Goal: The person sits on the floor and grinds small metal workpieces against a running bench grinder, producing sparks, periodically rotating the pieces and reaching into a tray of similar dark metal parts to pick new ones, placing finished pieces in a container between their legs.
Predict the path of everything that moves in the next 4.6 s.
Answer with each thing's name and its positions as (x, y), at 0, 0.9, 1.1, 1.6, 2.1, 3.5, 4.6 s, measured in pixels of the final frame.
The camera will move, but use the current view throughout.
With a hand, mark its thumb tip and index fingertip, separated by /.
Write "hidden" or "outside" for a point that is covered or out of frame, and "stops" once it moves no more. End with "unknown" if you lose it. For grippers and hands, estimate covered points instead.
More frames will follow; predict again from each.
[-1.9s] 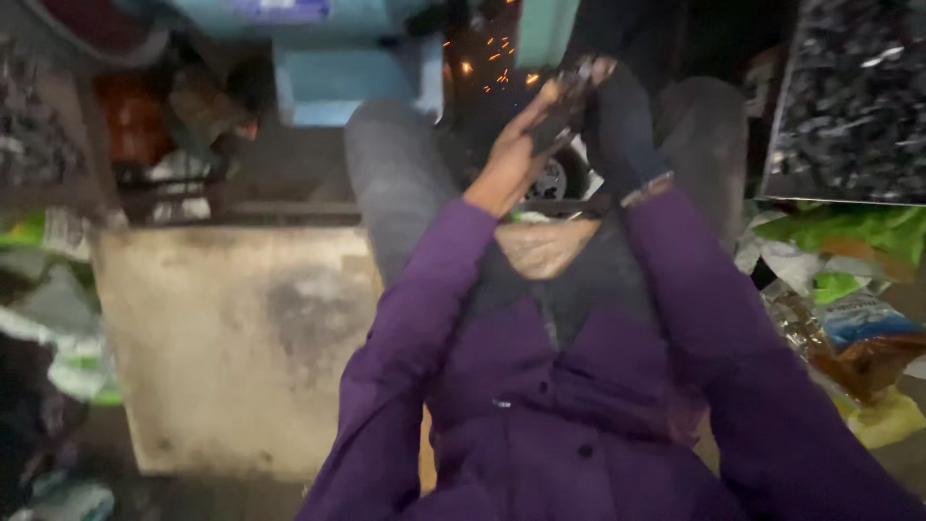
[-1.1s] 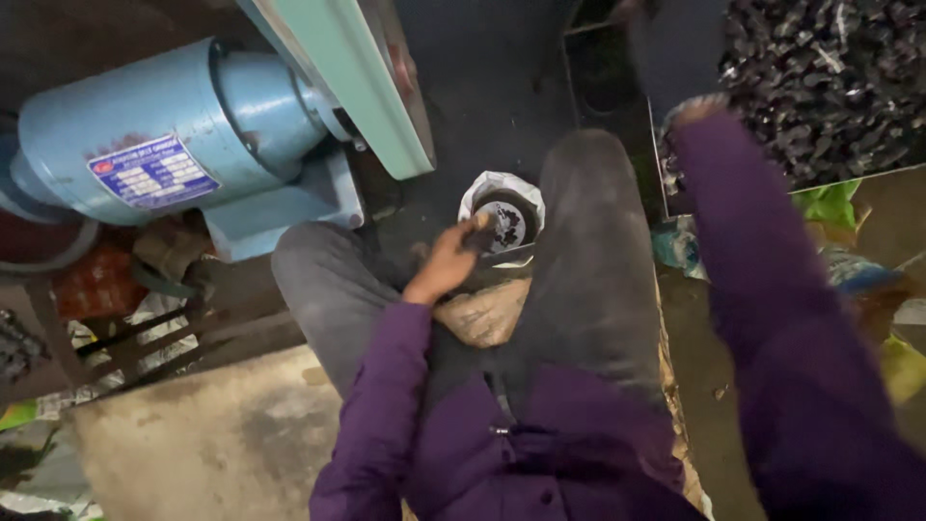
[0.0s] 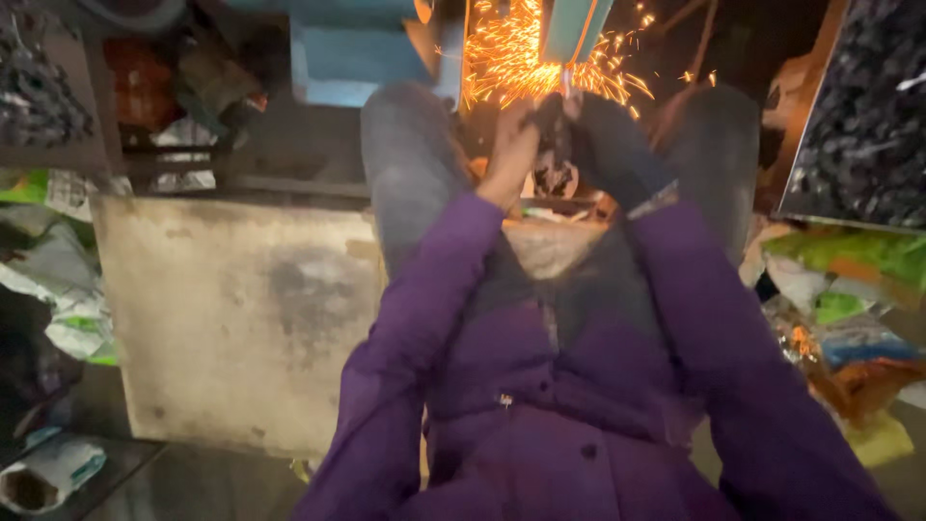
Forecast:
small dark metal workpiece: (567, 82) (562, 82) (570, 88) (584, 70) (564, 78) hidden hidden
left hand: (546, 116)/(561, 98) (550, 85)/(575, 76) (553, 110)/(570, 81) (563, 104)/(576, 68) (548, 114)/(558, 87) (586, 239)/(637, 194) (562, 142)/(575, 112)
right hand: (569, 100)/(558, 99) (579, 78)/(569, 93) (574, 108)/(573, 99) (600, 75)/(583, 82) (560, 123)/(555, 120) (851, 42)/(884, 5) (748, 44)/(752, 13)

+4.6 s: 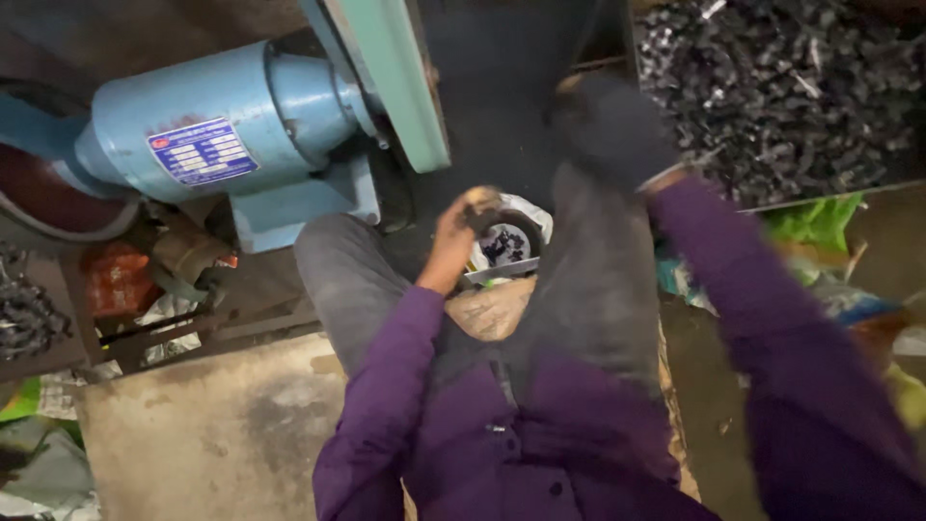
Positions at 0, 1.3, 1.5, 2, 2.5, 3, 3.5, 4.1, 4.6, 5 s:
small dark metal workpiece: hidden (457, 177) (457, 194) (457, 179) (467, 179) (466, 185) (456, 187) (469, 160) hidden hidden
left hand: (478, 221)/(481, 195) (449, 211)/(442, 178) (449, 195)/(463, 185) (451, 195)/(465, 176) (454, 200)/(456, 175) (462, 208)/(457, 179) (451, 193)/(461, 182) (460, 199)/(461, 172) (499, 273)/(512, 248) (493, 265)/(500, 240)
right hand: (571, 115)/(564, 95) (461, 198)/(461, 190) (462, 205)/(458, 207) (471, 185)/(460, 194) (474, 178)/(465, 184) (472, 213)/(473, 208) (452, 211)/(452, 212) (480, 153)/(473, 159) (656, 100)/(661, 80) (663, 98)/(664, 86)

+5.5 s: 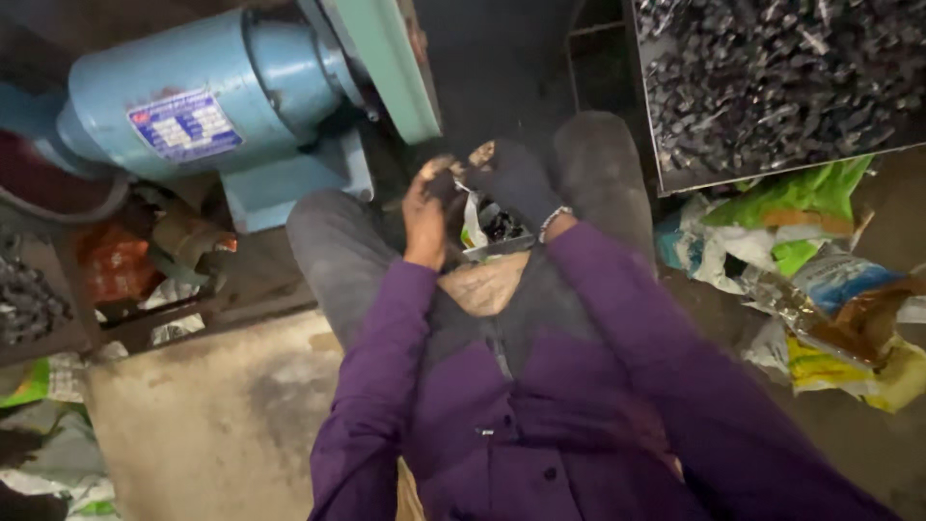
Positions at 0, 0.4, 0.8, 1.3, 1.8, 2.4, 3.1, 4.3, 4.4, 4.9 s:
small dark metal workpiece: (460, 169) (452, 191) (450, 148) (453, 157) (451, 148) (463, 135) (454, 149) (504, 153) (532, 124) hidden
left hand: (445, 182)/(446, 163) (434, 195)/(424, 159) (444, 181)/(450, 161) (448, 178)/(452, 153) (443, 164)/(460, 149) (461, 172)/(462, 142) (445, 171)/(447, 153) (495, 242)/(508, 191) (496, 246)/(509, 193) (478, 213)/(481, 180)
right hand: (466, 168)/(474, 157) (455, 200)/(452, 212) (455, 149)/(453, 160) (455, 178)/(456, 173) (462, 150)/(459, 159) (473, 137)/(464, 140) (452, 173)/(454, 175) (511, 151)/(511, 141) (550, 126)/(551, 115) (648, 58)/(649, 40)

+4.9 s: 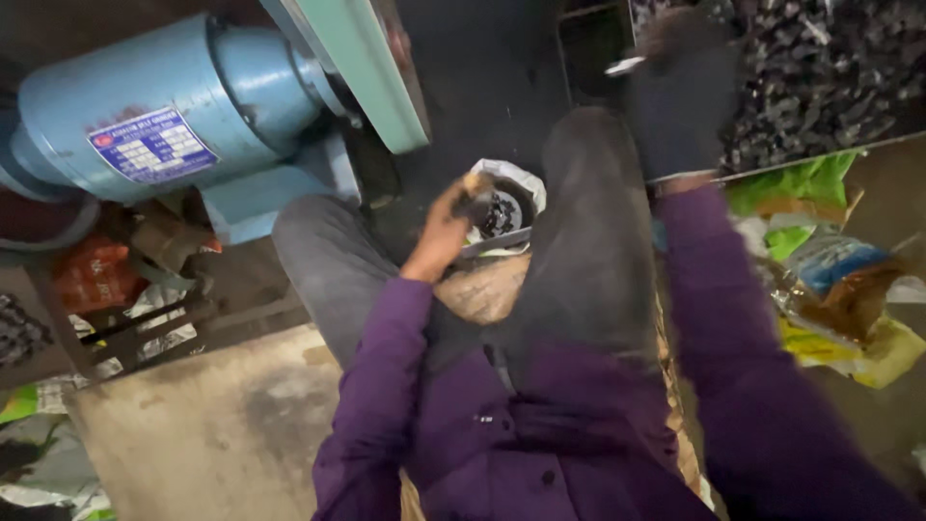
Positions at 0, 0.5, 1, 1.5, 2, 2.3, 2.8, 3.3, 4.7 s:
small dark metal workpiece: (625, 67) (443, 186) (442, 150) (445, 168) (440, 162) (442, 166) (453, 161) (442, 158) hidden
left hand: (470, 214)/(472, 179) (445, 192)/(438, 166) (438, 185)/(442, 162) (433, 170)/(450, 159) (436, 178)/(444, 159) (432, 174)/(434, 149) (442, 181)/(440, 150) (434, 163)/(448, 157) (444, 191)/(440, 168)
right hand: (645, 53)/(646, 33) (459, 205)/(455, 208) (449, 163)/(443, 170) (452, 173)/(445, 183) (452, 174)/(452, 167) (453, 159)/(447, 165) (456, 187)/(452, 186) (441, 188)/(440, 196) (468, 186)/(465, 181)

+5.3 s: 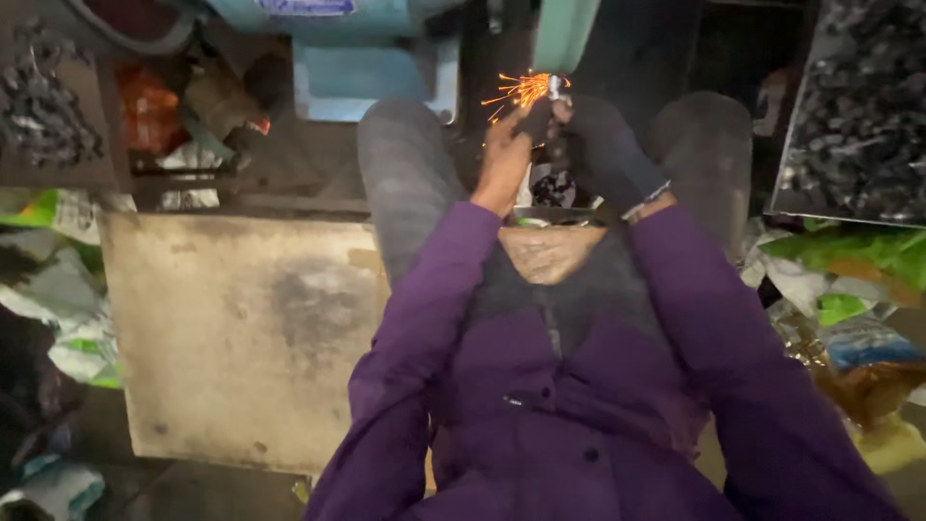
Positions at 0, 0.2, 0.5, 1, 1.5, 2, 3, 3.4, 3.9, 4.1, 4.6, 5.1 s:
small dark metal workpiece: (556, 88) (559, 94) (559, 104) (556, 96) (550, 126) (569, 111) (581, 76) hidden hidden hidden hidden hidden
small dark metal workpiece: hidden hidden hidden hidden hidden hidden hidden hidden hidden (525, 128) (564, 90) (562, 99)
left hand: (534, 131)/(550, 106) (538, 128)/(549, 102) (547, 126)/(557, 100) (542, 110)/(564, 92) (531, 124)/(536, 93) (545, 137)/(556, 99) (552, 130)/(562, 92) (581, 240)/(622, 209) (568, 158)/(583, 137) (523, 130)/(524, 113) (537, 129)/(552, 100) (536, 135)/(547, 91)
right hand: (560, 105)/(557, 109) (561, 112)/(554, 115) (556, 131)/(563, 122) (570, 90)/(560, 106) (565, 116)/(557, 117) (559, 129)/(556, 126) (599, 61)/(585, 64) (824, 71)/(840, 70) (733, 63)/(758, 46) (541, 146)/(558, 125) (561, 115)/(551, 123) (561, 119)/(562, 108)

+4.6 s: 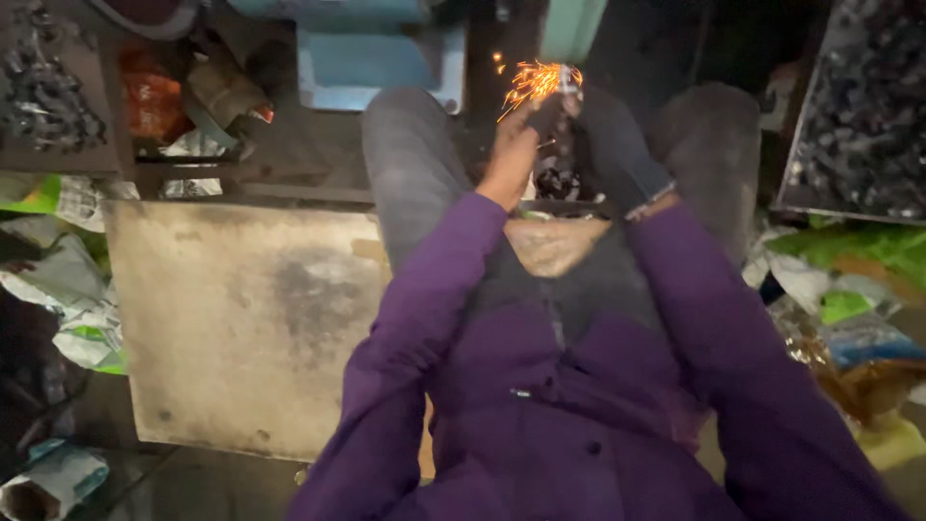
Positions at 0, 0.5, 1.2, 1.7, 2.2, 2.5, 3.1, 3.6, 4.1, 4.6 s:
small dark metal workpiece: (569, 81) (567, 90) (571, 89) (586, 72) (567, 83) (560, 85) (594, 65) (650, 204) (610, 175) hidden
left hand: (541, 121)/(556, 91) (540, 127)/(552, 81) (545, 116)/(559, 88) (565, 120)/(573, 76) (552, 109)/(563, 99) (543, 97)/(556, 80) (566, 108)/(579, 74) (626, 260)/(636, 209) (577, 247)/(589, 172) (549, 223)/(594, 171)
right hand: (566, 106)/(555, 114) (566, 110)/(567, 99) (573, 107)/(567, 109) (599, 71)/(584, 75) (559, 120)/(556, 117) (551, 112)/(548, 117) (618, 54)/(602, 57) (644, 238)/(655, 216) (631, 246)/(637, 214) (776, 103)/(794, 79)

